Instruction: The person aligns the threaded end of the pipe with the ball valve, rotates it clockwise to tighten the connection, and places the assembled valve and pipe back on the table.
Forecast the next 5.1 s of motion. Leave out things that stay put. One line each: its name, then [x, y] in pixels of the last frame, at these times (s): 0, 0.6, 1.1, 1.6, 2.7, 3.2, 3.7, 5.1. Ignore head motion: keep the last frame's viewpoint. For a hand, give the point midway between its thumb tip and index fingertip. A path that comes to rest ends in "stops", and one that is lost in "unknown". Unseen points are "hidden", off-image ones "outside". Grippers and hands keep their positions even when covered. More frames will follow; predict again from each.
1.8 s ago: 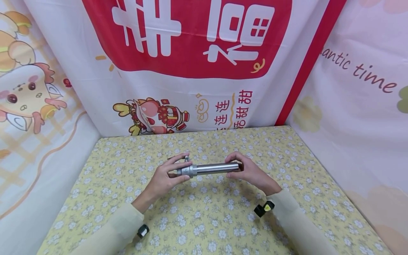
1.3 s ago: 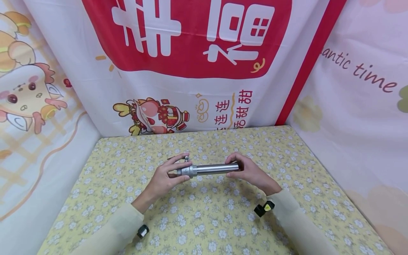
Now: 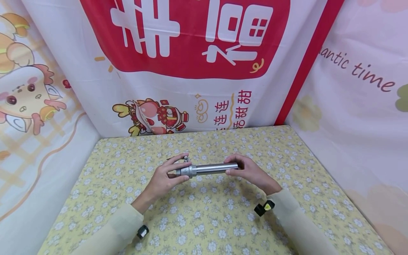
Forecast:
silver ball valve with lever handle: [186, 171] [185, 171] [185, 171] [185, 171] [185, 171] [187, 173] [193, 173] [240, 163]
stainless steel threaded pipe: [217, 169] [217, 168] [217, 168] [217, 169] [217, 169] [218, 170] [223, 170] [265, 162]
right hand: [222, 166] [222, 166] [221, 166] [222, 167] [221, 167] [222, 169] [227, 169] [266, 162]

